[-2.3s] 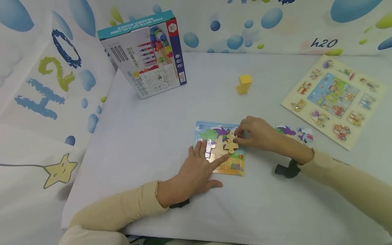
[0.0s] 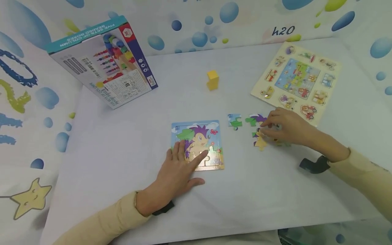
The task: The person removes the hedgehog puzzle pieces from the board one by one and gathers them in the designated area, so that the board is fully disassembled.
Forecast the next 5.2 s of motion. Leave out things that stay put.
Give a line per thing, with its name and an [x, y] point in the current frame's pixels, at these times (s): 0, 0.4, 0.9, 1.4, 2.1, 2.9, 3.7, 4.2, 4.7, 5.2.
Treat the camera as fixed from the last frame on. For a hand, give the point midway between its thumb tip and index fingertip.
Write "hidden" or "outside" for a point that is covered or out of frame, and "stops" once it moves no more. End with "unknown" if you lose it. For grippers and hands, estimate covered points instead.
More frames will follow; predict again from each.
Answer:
puzzle piece with purple spikes and red flower: [186, 145] [186, 145] [186, 145] [183, 146] [183, 147] [197, 137] [238, 140] stops
left hand: [200, 166] [197, 166] [197, 176] stops
right hand: [256, 133] [226, 138] [194, 147] [186, 150] [185, 149] [199, 139] [240, 143] stops

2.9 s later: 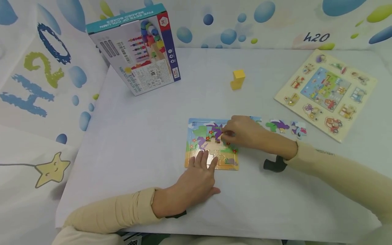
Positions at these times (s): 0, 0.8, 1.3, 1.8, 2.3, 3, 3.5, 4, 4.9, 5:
puzzle piece with purple spikes and red flower: [214, 135] [256, 144] [255, 144] [255, 144] [256, 144] hidden hidden hidden hidden hidden
left hand: [213, 174] [214, 174] [214, 174] [214, 174] [214, 173] [214, 169] [208, 163] [209, 164] [213, 164] [214, 164]
right hand: [218, 137] [259, 147] [258, 148] [258, 147] [257, 146] [225, 155] stops

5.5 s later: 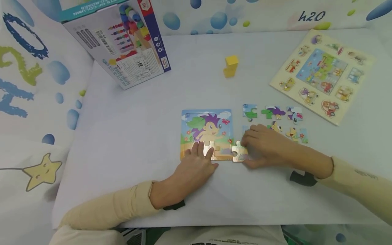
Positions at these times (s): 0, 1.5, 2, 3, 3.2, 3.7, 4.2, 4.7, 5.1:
orange corner puzzle piece with gray rock: [239, 152] [310, 161] [308, 160] [305, 158] [305, 158] [305, 158] [305, 158] hidden hidden
hedgehog feet puzzle piece: [208, 148] [208, 148] [208, 148] [208, 149] [208, 148] [216, 141] [249, 137] [276, 153] [281, 158]
left hand: [209, 158] [210, 156] [210, 159] [191, 153] stops
right hand: [239, 154] [303, 161] [239, 149] [213, 151] [213, 151] [224, 143] [254, 139] [283, 158] [288, 162]

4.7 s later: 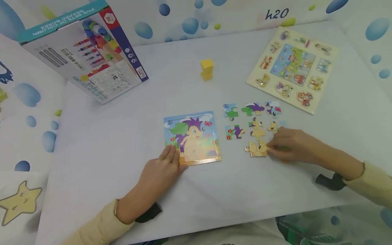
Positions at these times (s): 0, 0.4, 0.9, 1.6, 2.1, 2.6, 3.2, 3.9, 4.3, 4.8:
hedgehog feet puzzle piece: [258, 149] [263, 153] [262, 154] [261, 157] [261, 157] [261, 157] [261, 157] [261, 157] [261, 157] hidden
orange corner puzzle piece with red fruit: [175, 157] [175, 157] [175, 157] [175, 157] [175, 157] [173, 155] [174, 155] [190, 151] [217, 146] [237, 154]
left hand: [177, 159] [177, 159] [177, 158] [176, 161] [170, 149] [168, 149] unknown
right hand: [264, 152] [269, 156] [268, 157] [249, 150] [188, 152] [176, 152] [181, 155] [191, 147] [218, 142] [235, 152]

